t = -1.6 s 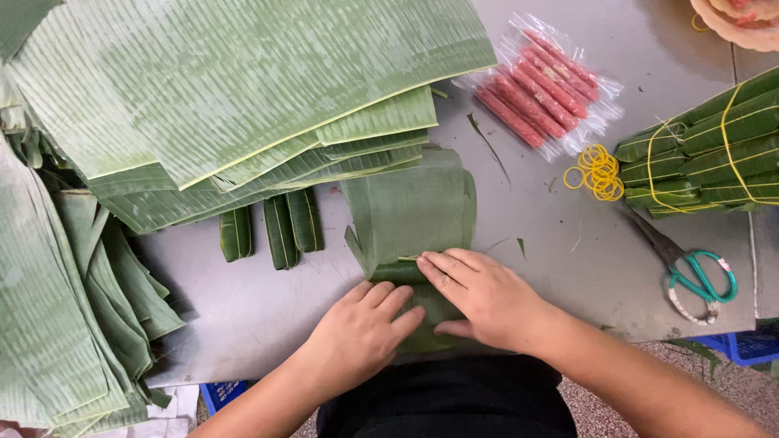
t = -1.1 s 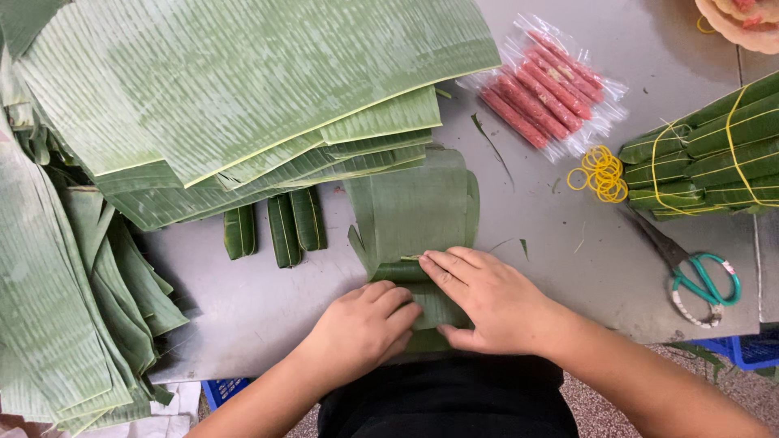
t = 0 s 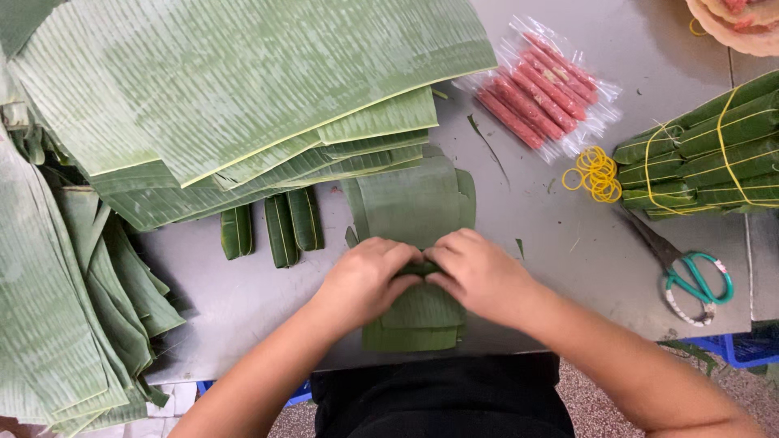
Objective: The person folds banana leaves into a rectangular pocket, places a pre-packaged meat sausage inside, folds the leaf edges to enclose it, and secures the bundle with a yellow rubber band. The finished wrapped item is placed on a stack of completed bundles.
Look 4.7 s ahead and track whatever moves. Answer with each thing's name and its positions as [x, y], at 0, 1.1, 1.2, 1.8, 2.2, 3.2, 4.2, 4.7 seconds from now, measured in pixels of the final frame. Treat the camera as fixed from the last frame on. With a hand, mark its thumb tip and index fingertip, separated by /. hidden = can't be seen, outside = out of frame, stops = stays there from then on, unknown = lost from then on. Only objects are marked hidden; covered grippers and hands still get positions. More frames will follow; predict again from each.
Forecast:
banana leaf roll: [417, 266] [407, 213] [407, 206] [430, 278] [439, 288] [431, 309] [479, 325] [455, 293]
left hand: [415, 283]/[414, 260] [402, 234]/[400, 202] [400, 226]/[392, 187] [428, 295]/[440, 259] [435, 305]/[425, 226] [418, 299]/[468, 279] [468, 360]/[474, 268] [457, 345]/[445, 238]
right hand: [433, 282]/[428, 257] [440, 236]/[417, 212] [430, 218]/[417, 192] [448, 277]/[442, 223] [456, 340]/[443, 261] [435, 316]/[434, 296] [489, 283]/[470, 274] [570, 192]/[577, 189]

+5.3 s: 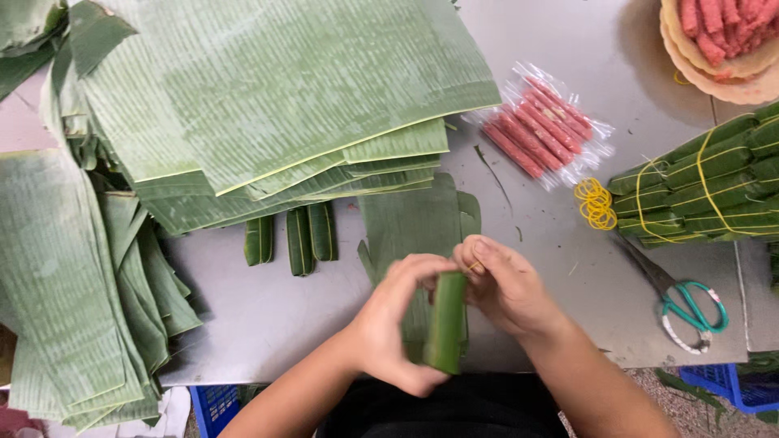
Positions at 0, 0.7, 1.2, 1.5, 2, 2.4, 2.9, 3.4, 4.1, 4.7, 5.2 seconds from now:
banana leaf roll: [446, 322] [347, 229] [418, 284] [422, 291] [340, 325] [271, 248] stops
large banana leaf sheet: [310, 79] [310, 79] [310, 79] [310, 79] [310, 79] [309, 71] [302, 135] [305, 145] [340, 149] [338, 115] [328, 92]
yellow rubber band: [475, 266] [402, 274] [425, 292] [412, 297] [337, 325] hidden hidden hidden hidden hidden hidden
left hand: [435, 365]/[445, 264] [361, 255]/[359, 200] [444, 335]/[397, 234] [444, 341]/[407, 240] [345, 377]/[344, 263] [285, 271]/[269, 235] [227, 223]/[249, 210] [225, 257]/[243, 233] [271, 236]/[290, 215] [213, 257]/[210, 247] outside
right hand: [471, 252]/[461, 266] [453, 364]/[441, 344] [448, 310]/[419, 278] [438, 324]/[416, 283] [399, 259]/[382, 262] [306, 157]/[288, 129] [358, 264]/[373, 250] [381, 220]/[376, 237] [380, 263]/[381, 266] [424, 187]/[421, 195] [409, 152]/[420, 171]

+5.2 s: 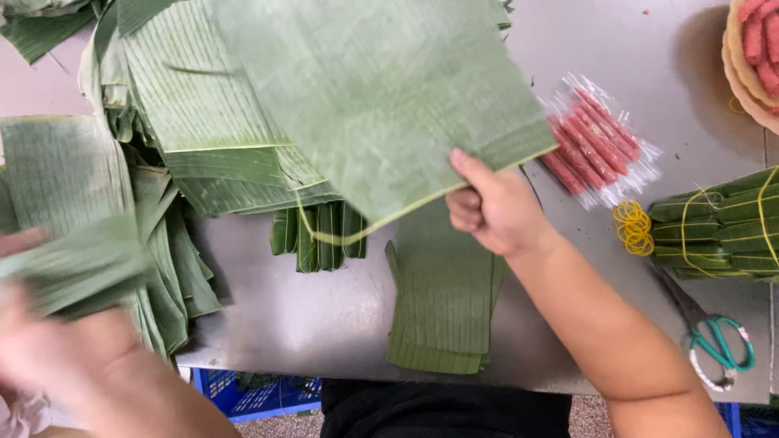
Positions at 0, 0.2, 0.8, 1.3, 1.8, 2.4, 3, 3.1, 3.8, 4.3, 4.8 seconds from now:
large banana leaf sheet: [383, 85] [355, 134] [342, 145] [308, 158] [470, 85] [361, 68] stops
dark green banana leaf wrapper: hidden hidden hidden hidden hidden [113, 121] [454, 289] [444, 270] [451, 254] stops
left hand: [23, 287]/[31, 261] [237, 207]/[260, 192] [262, 204]/[260, 188] [223, 205]/[217, 184] unknown
right hand: [457, 155]/[465, 175] [434, 215]/[436, 232] [424, 232]/[426, 250] [409, 247]/[408, 259] [458, 195]/[454, 212] [340, 251]/[325, 176] [518, 310]/[499, 267] [533, 211]/[541, 193] [481, 311]/[472, 299] [469, 294]/[491, 300] [468, 293]/[468, 274]

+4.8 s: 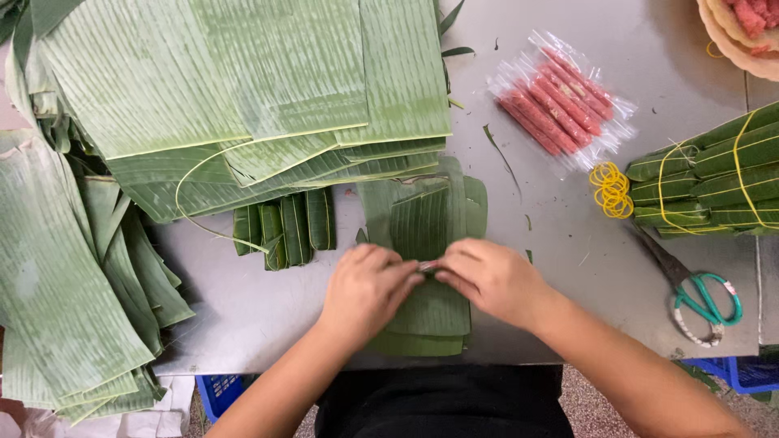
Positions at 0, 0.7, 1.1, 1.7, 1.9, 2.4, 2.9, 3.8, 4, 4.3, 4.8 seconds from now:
dark green banana leaf wrapper: [420, 237] [428, 223] [420, 212] [421, 262] [426, 261] [421, 264] [417, 237] [398, 230] [416, 267] [422, 284] [449, 300]
banana leaf strip: [426, 307] [426, 307] [426, 307] [421, 283] [420, 266] [415, 272] [414, 244] [392, 233] [409, 269] [420, 288] [446, 312]
left hand: [419, 280]/[415, 260] [416, 256]/[418, 244] [416, 278]/[422, 256] [408, 301]/[411, 285] [417, 271]/[411, 259] [416, 284]/[411, 263] [407, 254]/[406, 237] [408, 238]/[393, 211] [422, 282]/[424, 243] [425, 287]/[435, 262] [444, 365]/[431, 238]
right hand: [439, 278]/[437, 259] [436, 257]/[431, 237] [452, 238]/[432, 209] [443, 312]/[436, 273] [449, 276]/[447, 261] [439, 283]/[436, 257] [429, 249]/[427, 225] [429, 238]/[425, 211] [445, 267]/[433, 230] [446, 340]/[437, 276] [465, 350]/[458, 276]

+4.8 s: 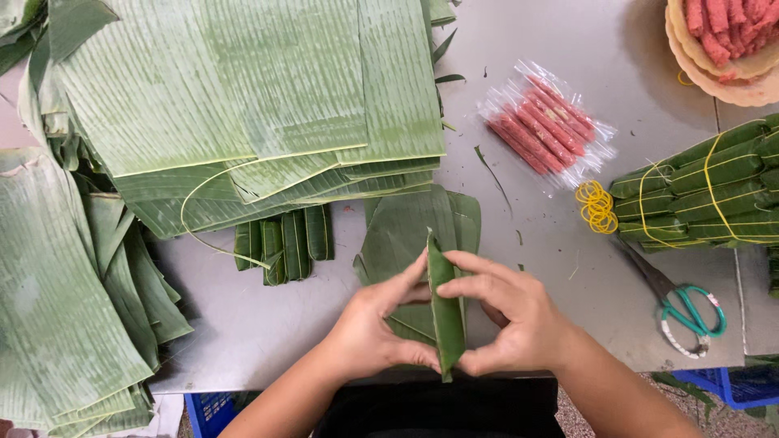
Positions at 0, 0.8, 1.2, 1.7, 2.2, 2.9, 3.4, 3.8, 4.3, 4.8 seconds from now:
dark green banana leaf wrapper: [444, 307] [440, 326] [439, 326] [461, 315] [475, 310] [453, 305] [452, 330] [454, 330] [460, 315] [472, 313]
banana leaf strip: [444, 307] [440, 326] [439, 326] [461, 315] [475, 310] [453, 305] [452, 330] [454, 330] [460, 315] [472, 313]
left hand: [440, 371]/[426, 248] [428, 343]/[451, 293] [435, 346]/[443, 276] [442, 345]/[460, 285] [466, 335]/[460, 257] [446, 318]/[446, 250] [453, 344]/[458, 278] [439, 338]/[472, 295] [455, 367]/[451, 265] [462, 341]/[465, 295]
right hand: [461, 357]/[453, 283] [445, 349]/[435, 337] [439, 344]/[445, 302] [488, 303]/[468, 288] [486, 276]/[475, 271] [458, 360]/[458, 293] [465, 355]/[443, 305] [454, 342]/[445, 329] [487, 305]/[480, 278] [479, 310]/[466, 297]

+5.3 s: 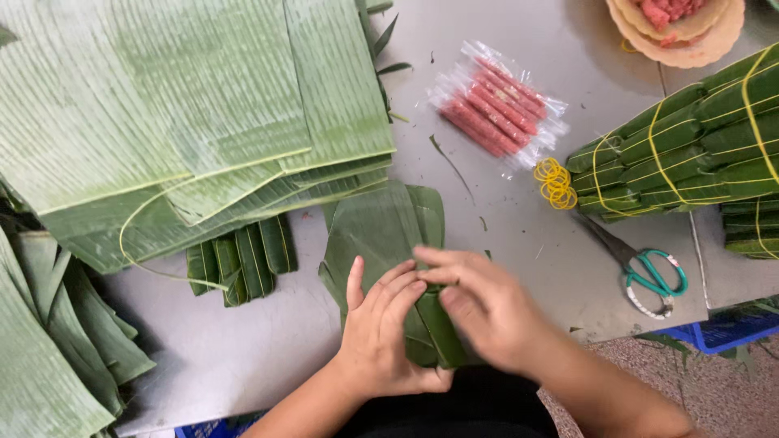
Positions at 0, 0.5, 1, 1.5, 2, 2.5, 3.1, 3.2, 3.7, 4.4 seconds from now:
large banana leaf sheet: [222, 79] [222, 79] [222, 79] [222, 79] [222, 79] [222, 79] [222, 79] [222, 79] [222, 79] [188, 168]
dark green banana leaf wrapper: [439, 326] [417, 318] [394, 301] [381, 272] [387, 272] [382, 313] [400, 311] [402, 318] [296, 297] hidden
banana leaf strip: [439, 326] [417, 318] [394, 301] [381, 272] [387, 272] [382, 313] [400, 311] [402, 318] [296, 297] hidden
yellow rubber band: hidden [559, 175] [425, 288] [384, 283] [383, 275] [384, 322] [415, 315] [418, 324] hidden hidden
yellow rubber band: hidden hidden [569, 145] [550, 151] stops
left hand: [454, 355]/[419, 278] [426, 363]/[402, 266] [389, 368]/[404, 255] [396, 318]/[351, 234] [395, 321]/[384, 238] [418, 333]/[329, 285] [414, 342]/[380, 257] [405, 353]/[386, 263] [294, 336]/[279, 255] [192, 246]/[257, 207]
right hand: [451, 276]/[440, 259] [559, 184]/[564, 181] [438, 284]/[439, 282] [414, 333]/[415, 332] [403, 323]/[413, 312] [439, 280]/[407, 256] [414, 341]/[394, 281] [414, 323]/[395, 275] [371, 255]/[366, 251] [363, 218]/[352, 214]

